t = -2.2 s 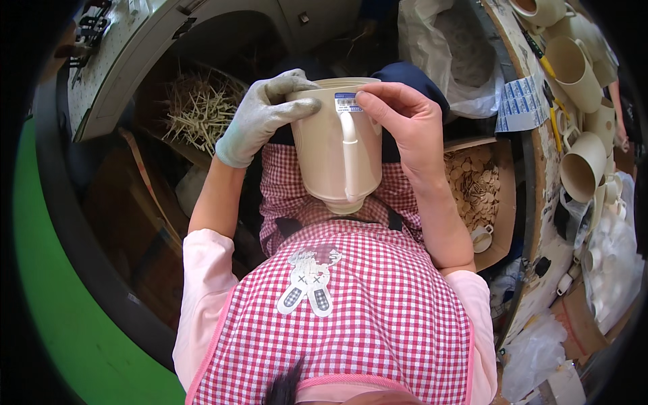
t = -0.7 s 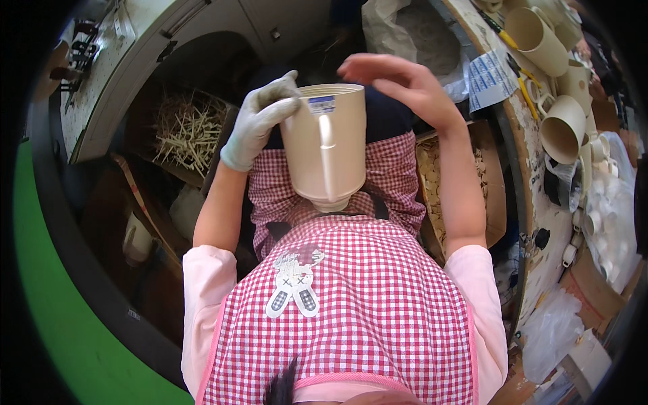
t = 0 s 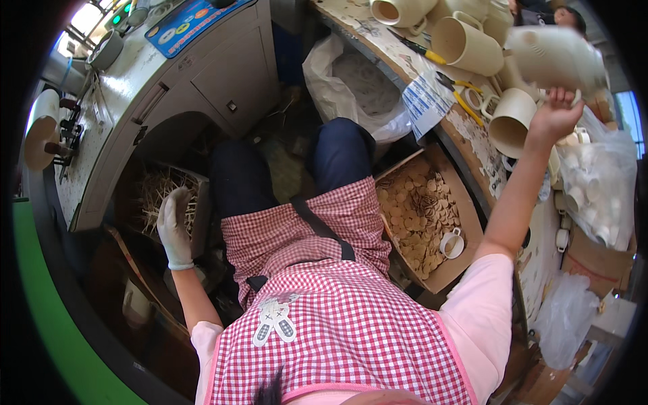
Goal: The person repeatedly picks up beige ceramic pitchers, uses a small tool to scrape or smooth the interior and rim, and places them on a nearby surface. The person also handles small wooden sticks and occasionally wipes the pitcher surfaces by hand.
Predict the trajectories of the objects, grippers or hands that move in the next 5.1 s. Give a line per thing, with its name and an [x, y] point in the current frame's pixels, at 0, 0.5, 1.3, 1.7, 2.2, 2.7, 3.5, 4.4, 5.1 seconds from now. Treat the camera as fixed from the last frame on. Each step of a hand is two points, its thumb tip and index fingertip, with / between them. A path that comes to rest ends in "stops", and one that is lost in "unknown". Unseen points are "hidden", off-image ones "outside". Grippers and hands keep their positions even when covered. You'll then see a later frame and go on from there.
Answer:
beige pitcher with blue label: [555, 59] [574, 65] hidden hidden hidden hidden hidden hidden hidden
beige pitcher: [137, 302] [137, 302] [137, 302] [137, 298] [181, 231] [202, 266] [163, 234] [169, 196] [191, 211]
beige pitcher: [42, 130] [42, 130] [42, 130] [42, 130] [42, 130] [42, 130] outside outside hidden
beige branched plastic stick: hidden hidden hidden hidden [141, 164] [190, 226] [136, 259] [124, 215] [137, 247]
left hand: [171, 201]/[180, 189] [180, 226]/[186, 220] [147, 280]/[149, 279] [123, 301]/[131, 296] [185, 270]/[198, 270] [211, 254]/[204, 209] [148, 252]/[157, 241] [138, 215]/[147, 210] [165, 239]/[154, 228]
right hand: [580, 98]/[569, 101] [561, 60]/[556, 54] [545, 44]/[547, 40] [368, 82]/[359, 66] [213, 173]/[209, 175] [151, 126]/[173, 126] outside outside [434, 83]/[438, 89]

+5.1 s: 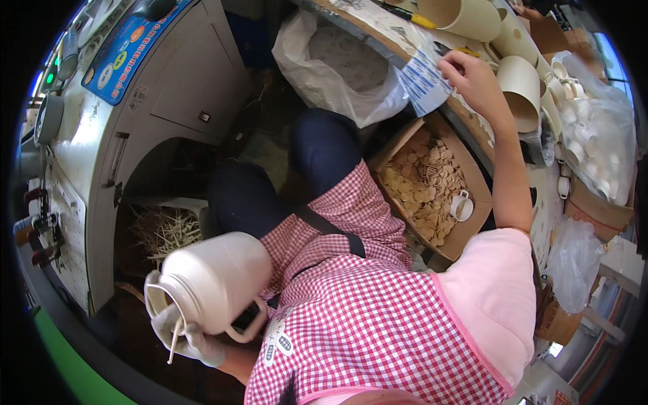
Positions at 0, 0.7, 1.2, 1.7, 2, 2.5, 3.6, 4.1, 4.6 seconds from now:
beige pitcher: [211, 280] [224, 318] [249, 282] [229, 289] [239, 293] [168, 301] [142, 303] [237, 322] [257, 327]
yellow and black handled knife: [405, 14] [370, 48] [271, 235] [309, 258] [326, 268] [323, 72] [413, 25] stops
beige branched plastic stick: [175, 337] [228, 305] [268, 277] [304, 254] [303, 285] [161, 312] hidden hidden hidden
left hand: [199, 320]/[179, 306] [261, 301]/[225, 289] [275, 272]/[254, 261] [297, 251]/[281, 249] [293, 273]/[279, 275] [166, 289]/[138, 297] [132, 336]/[124, 343] [289, 288]/[193, 272] [304, 280]/[249, 276]
right hand: [437, 60]/[440, 66] [384, 53]/[382, 62] [296, 224]/[291, 212] [286, 221]/[296, 213] [301, 261]/[330, 266] [340, 104]/[328, 91] [359, 69]/[352, 61] [357, 172]/[337, 158] [301, 284]/[272, 283]

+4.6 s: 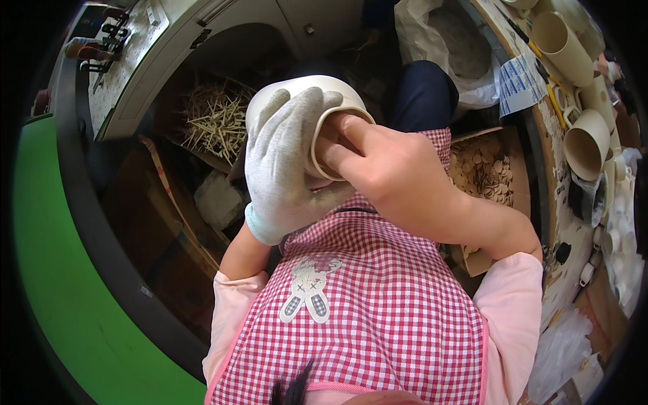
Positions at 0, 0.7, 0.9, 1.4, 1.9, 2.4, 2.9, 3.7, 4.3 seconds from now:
beige pitcher: [307, 122] [311, 114] [321, 107] [427, 120] [358, 104] [368, 92] [366, 89] [352, 95] [353, 82]
small tan disc: hidden hidden hidden hidden hidden [407, 127] [373, 123] [351, 122] [346, 104]
left hand: [352, 170]/[321, 95] [358, 172]/[314, 88] [355, 162]/[313, 73] [304, 137]/[329, 132] [333, 146]/[334, 126] [347, 133]/[351, 118] [349, 128]/[356, 114] [342, 138]/[347, 115] [354, 108]/[339, 91]
right hand: [351, 166]/[324, 143] [364, 162]/[340, 151] [349, 166]/[344, 151] [498, 83]/[479, 85] [450, 174]/[456, 167] [428, 131]/[420, 122] [382, 125]/[382, 126] [357, 117]/[388, 125] [388, 111]/[402, 106]

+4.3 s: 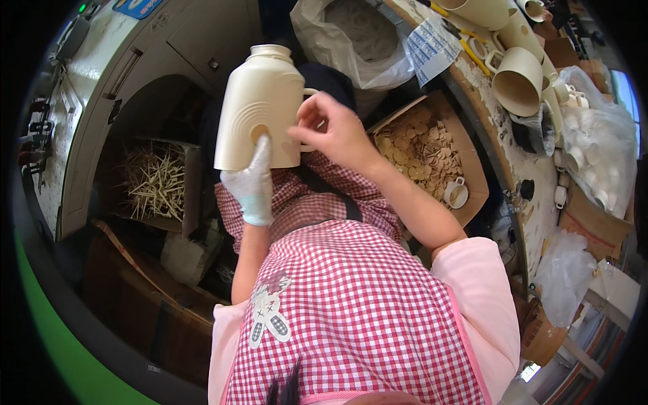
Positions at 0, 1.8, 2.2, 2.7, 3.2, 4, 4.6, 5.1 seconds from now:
beige pitcher: [260, 109] [251, 125] [271, 134] [207, 186] hidden hidden hidden hidden
yellow and black handled knife: hidden [273, 144] [316, 73] [179, 97] [265, 42] [304, 73] [296, 71] [336, 163]
small tan disc: [260, 134] [266, 125] [245, 163] [136, 212] [69, 257] hidden hidden hidden
left hand: [268, 135]/[250, 123] [267, 142]/[276, 140] [236, 167]/[230, 153] [181, 184]/[175, 174] [62, 271]/[47, 255] unknown
right hand: [301, 126]/[314, 115] [300, 133]/[280, 114] [304, 70]/[307, 53] [198, 106]/[193, 91] [263, 36]/[260, 37] [301, 63]/[297, 64] [296, 67]/[293, 65] [351, 131]/[337, 129]

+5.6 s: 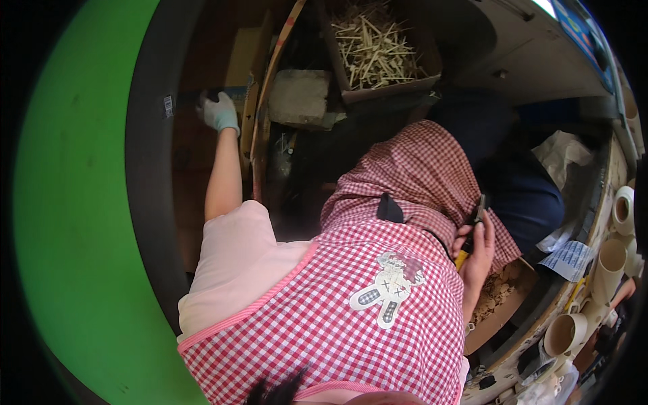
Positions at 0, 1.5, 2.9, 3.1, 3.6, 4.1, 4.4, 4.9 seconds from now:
beige pitcher: hidden [155, 74] [527, 189] [522, 190] [542, 157] [491, 134] [454, 121] [447, 144]
yellow and black handled knife: [472, 229] [486, 204] [549, 243] [539, 256] [504, 266] [549, 185] [526, 214] [494, 248]
beige branched plastic stick: hidden hidden [553, 142] [549, 147] [517, 178] [496, 192] [490, 211] [469, 240]
left hand: [221, 92]/[205, 93] [136, 95]/[131, 99] [528, 186]/[542, 123] [522, 185]/[547, 138] [516, 188]/[538, 171] [491, 192]/[505, 177] [481, 204]/[492, 189] [466, 221]/[471, 209]
right hand: [480, 225]/[480, 210] [496, 198]/[487, 184] [521, 221]/[521, 222] [487, 237]/[498, 232] [510, 256]/[505, 238] [519, 188]/[533, 184] [494, 174]/[495, 186] [469, 213]/[469, 240]

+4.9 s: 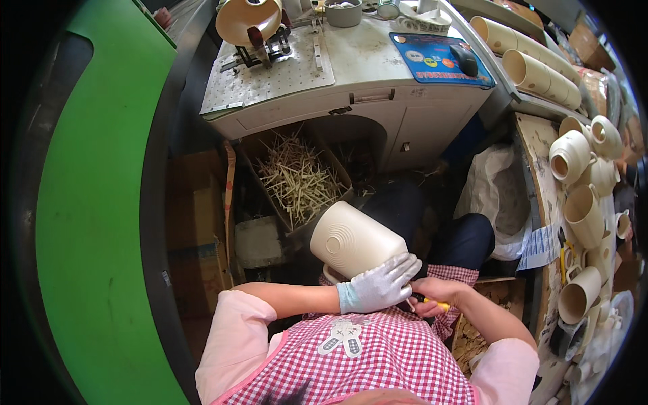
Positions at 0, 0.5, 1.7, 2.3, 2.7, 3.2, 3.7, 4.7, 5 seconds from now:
beige pitcher: [249, 17] [249, 17] [249, 17] [249, 17] [249, 17] [249, 17] [249, 13] [537, 80] [521, 87]
beige pitcher: [359, 246] [281, 167] [406, 200] [420, 234] [419, 232] [417, 210] [410, 242] [424, 246] [423, 250]
yellow and black handled knife: [427, 301] [556, 217] hidden [559, 220] [559, 220] hidden hidden hidden hidden
left hand: [400, 292]/[400, 282] [267, 162]/[241, 145] [406, 234]/[377, 154] [421, 273]/[434, 217] [427, 266]/[441, 206] [369, 209]/[387, 194] [380, 247]/[404, 232] [376, 248]/[396, 235] [378, 251]/[397, 240]
right hand: [404, 284]/[412, 303] [549, 223]/[549, 221] [511, 225]/[506, 215] [419, 269]/[414, 250] [425, 265]/[434, 251] [478, 175]/[473, 178] [268, 4]/[275, 1] [546, 71]/[548, 77] [539, 71]/[539, 81]

